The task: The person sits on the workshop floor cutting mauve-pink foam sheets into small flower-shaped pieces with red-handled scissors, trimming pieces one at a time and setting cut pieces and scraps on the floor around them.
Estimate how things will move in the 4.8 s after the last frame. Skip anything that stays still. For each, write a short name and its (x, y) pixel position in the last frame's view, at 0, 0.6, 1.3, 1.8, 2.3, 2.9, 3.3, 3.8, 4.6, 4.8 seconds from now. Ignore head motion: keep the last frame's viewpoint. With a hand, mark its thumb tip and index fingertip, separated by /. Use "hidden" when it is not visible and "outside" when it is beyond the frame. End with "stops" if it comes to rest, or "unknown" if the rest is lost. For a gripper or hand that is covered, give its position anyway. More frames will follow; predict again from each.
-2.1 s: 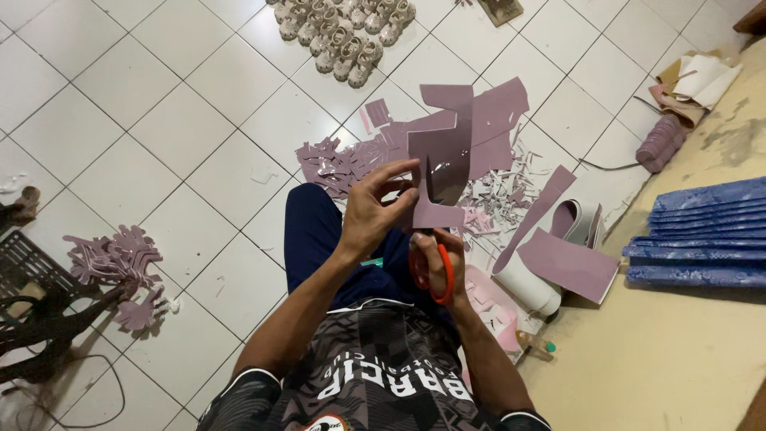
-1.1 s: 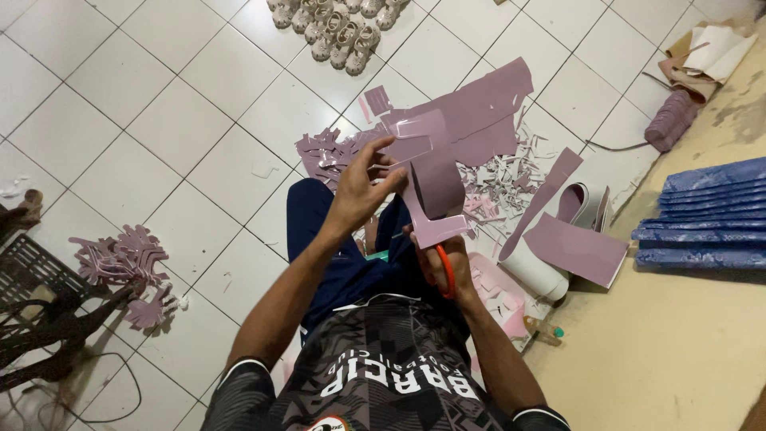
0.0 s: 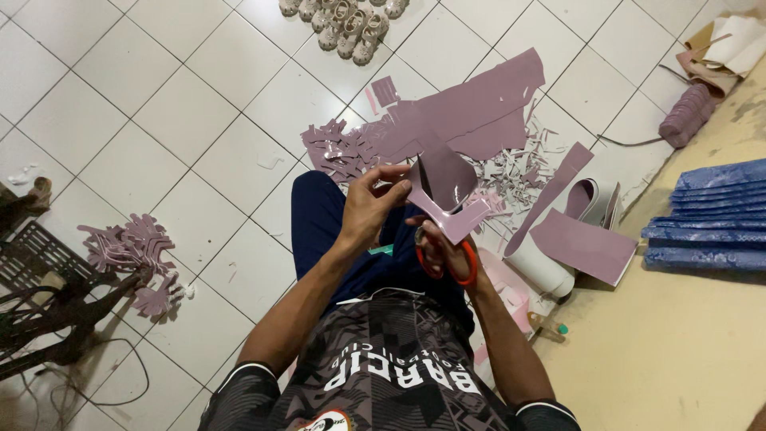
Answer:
red-handled scissors: (443, 237) (433, 234) (425, 237) (416, 235) (428, 226) (433, 229) (427, 236) (447, 242) (433, 201) (425, 199)
mauve foam sheet with notches: (443, 170) (442, 168) (444, 170) (431, 159) (422, 168) (415, 159) (377, 233) (343, 300) (358, 295) (358, 295)
U-shaped mauve foam piece: (433, 211) (456, 206) (448, 207) (407, 206) (381, 216) (380, 213) (355, 263) (401, 263) (355, 164) (362, 164)
left hand: (408, 184)/(408, 169) (415, 193)/(414, 182) (410, 191)/(411, 179) (396, 172)/(400, 170) (392, 180)/(383, 169) (391, 177)/(385, 187) (361, 244)/(343, 236) (408, 248)/(408, 245) (371, 153)/(365, 146) (381, 157)/(373, 146)
right hand: (429, 223)/(410, 225) (425, 227)/(426, 253) (417, 228)/(413, 246) (406, 231)/(400, 242) (414, 225)/(403, 225) (422, 224)/(421, 249) (420, 238)/(413, 250) (436, 234)/(438, 251) (427, 209)/(413, 197) (419, 207)/(399, 193)

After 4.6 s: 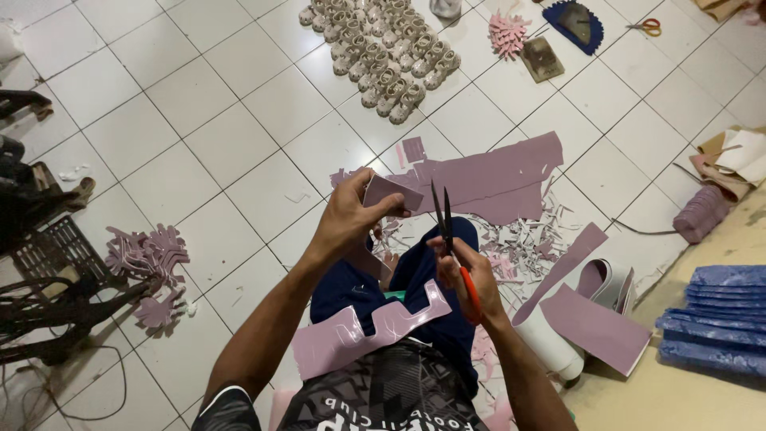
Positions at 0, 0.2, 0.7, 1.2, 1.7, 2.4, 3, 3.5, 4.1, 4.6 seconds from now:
red-handled scissors: (451, 251) (444, 248) (447, 248) (465, 226) (465, 224) (440, 232) (444, 227) (442, 232) stops
U-shaped mauve foam piece: (383, 206) (390, 206) (397, 210) (408, 240) (388, 219) (374, 166) (379, 161) (385, 179) (384, 190) (380, 188)
left hand: (400, 198)/(394, 192) (409, 202)/(403, 192) (419, 208)/(415, 198) (420, 217)/(421, 209) (426, 207)/(425, 189) (415, 177)/(404, 135) (421, 174)/(412, 130) (415, 175)/(416, 154) (418, 188)/(417, 167) (411, 184)/(412, 165)
right hand: (445, 258)/(432, 245) (438, 254)/(419, 239) (449, 250)/(424, 254) (457, 225)/(445, 226) (440, 226)/(445, 218) (429, 235)/(417, 221) (433, 229)/(421, 230) (428, 233)/(417, 232) (427, 233)/(413, 227) (429, 235)/(410, 218)

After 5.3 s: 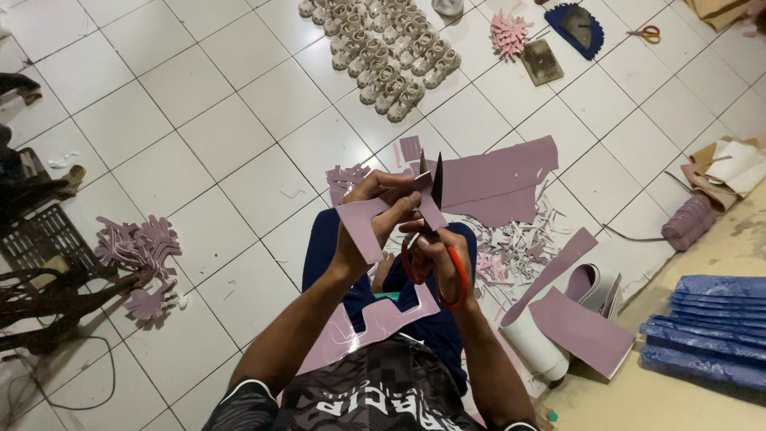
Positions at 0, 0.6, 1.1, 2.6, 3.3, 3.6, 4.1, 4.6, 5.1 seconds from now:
U-shaped mauve foam piece: (381, 206) (364, 180) (362, 182) (409, 149) (419, 169) (417, 174) (426, 192) (417, 221) (433, 234)
left hand: (414, 199)/(413, 184) (402, 185)/(402, 168) (413, 198)/(409, 178) (414, 203)/(406, 177) (417, 206)/(418, 178) (415, 205)/(413, 170) (421, 214)/(422, 185) (404, 189)/(403, 169) (415, 203)/(415, 187)
right hand: (425, 238)/(403, 231) (425, 229)/(412, 228) (424, 234)/(408, 218) (425, 240)/(409, 245) (422, 241)/(418, 258) (421, 246)/(406, 250) (430, 239)/(421, 251) (420, 246)/(405, 240) (419, 234)/(409, 231)

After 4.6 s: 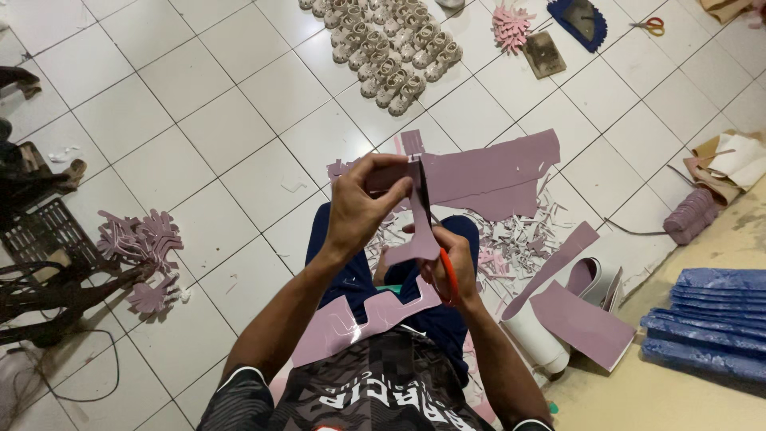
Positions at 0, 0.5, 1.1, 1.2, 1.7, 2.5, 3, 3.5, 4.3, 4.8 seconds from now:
red-handled scissors: (434, 235) (440, 226) (448, 229) (448, 229) (446, 232) (434, 226) (439, 236) (436, 233) (437, 227) (451, 238)
U-shaped mauve foam piece: (419, 213) (435, 226) (436, 229) (432, 231) (403, 223) (385, 202) (387, 183) (389, 188) (390, 198) (381, 205)
left hand: (406, 181)/(405, 160) (418, 195)/(417, 179) (430, 202)/(423, 167) (428, 203)/(417, 159) (404, 192)/(409, 154) (411, 194)/(399, 162) (410, 189)/(413, 162) (414, 194)/(419, 177) (418, 194)/(419, 180) (410, 195)/(411, 181)
right hand: (422, 238)/(408, 232) (421, 227)/(411, 223) (438, 228)/(423, 222) (436, 229)/(423, 218) (434, 234)/(422, 236) (432, 226)/(409, 221) (430, 232)/(417, 238) (432, 233)/(408, 224) (438, 227)/(421, 251) (453, 233)/(431, 243)

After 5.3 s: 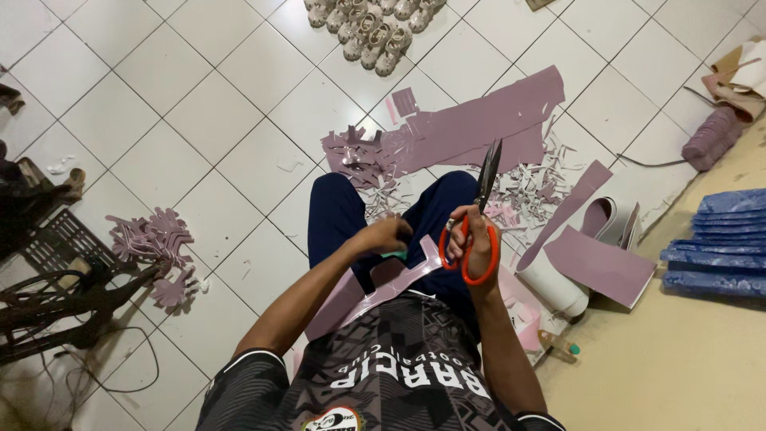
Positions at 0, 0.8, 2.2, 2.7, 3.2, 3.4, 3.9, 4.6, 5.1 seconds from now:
red-handled scissors: (478, 215) (430, 216) (436, 223) (438, 297) (424, 239) (423, 238) (403, 257) (425, 229) (425, 222)
mauve foam sheet with notches: (373, 291) (374, 130) (413, 167) (435, 195) (404, 264) (415, 278) (410, 288) stops
U-shaped mauve foam piece: hidden hidden hidden (345, 197) (358, 255) (352, 249) (326, 251) (367, 240) (369, 218)
left hand: (416, 249)/(423, 226) (388, 141)/(384, 114) (421, 176)/(405, 164) (384, 174)/(372, 168) (371, 258)/(365, 248) (379, 251)/(370, 241) (353, 252)/(353, 235) (402, 256)/(396, 234) (423, 236)/(398, 209)
right hand: (480, 208)/(454, 218) (422, 218)/(410, 219) (432, 217)/(420, 238) (413, 295)/(432, 302) (405, 248)/(411, 221) (408, 250)/(413, 237) (393, 269)/(398, 257) (412, 218)/(405, 225) (404, 215)/(410, 212)

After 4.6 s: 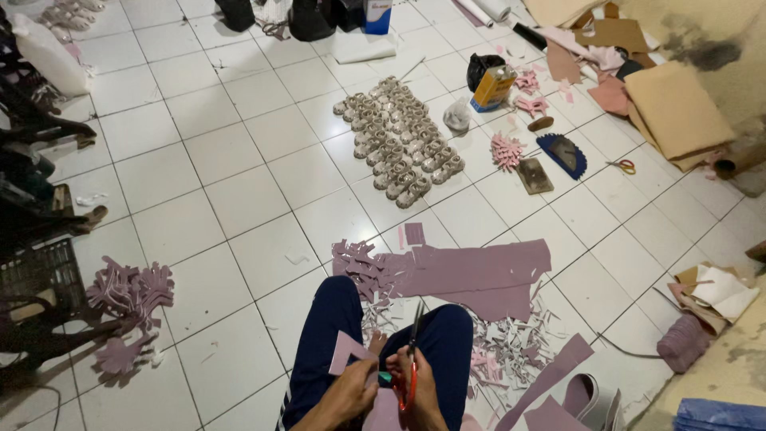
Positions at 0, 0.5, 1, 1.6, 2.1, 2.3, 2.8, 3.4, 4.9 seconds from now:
red-handled scissors: (412, 354) (414, 347) (466, 339) (437, 325) (398, 304) (409, 300) (429, 317) (443, 318) (422, 314)
U-shaped mauve foam piece: (352, 351) (362, 328) (408, 331) (368, 309) (333, 242) (333, 217) (377, 224) (387, 225) (419, 229)
left hand: (383, 377)/(382, 352) (410, 361)/(391, 326) (430, 375)/(424, 341) (375, 312)/(380, 318) (354, 260)/(355, 253) (357, 233)/(359, 226) (401, 247)/(401, 237) (410, 258)/(409, 242) (403, 256)/(403, 221)
right hand: (402, 340)/(393, 346) (396, 334)/(401, 333) (446, 335)/(454, 330) (417, 316)/(426, 314) (378, 306)/(386, 297) (392, 301)/(398, 295) (424, 317)/(410, 310) (434, 316)/(427, 330) (413, 321)/(400, 305)

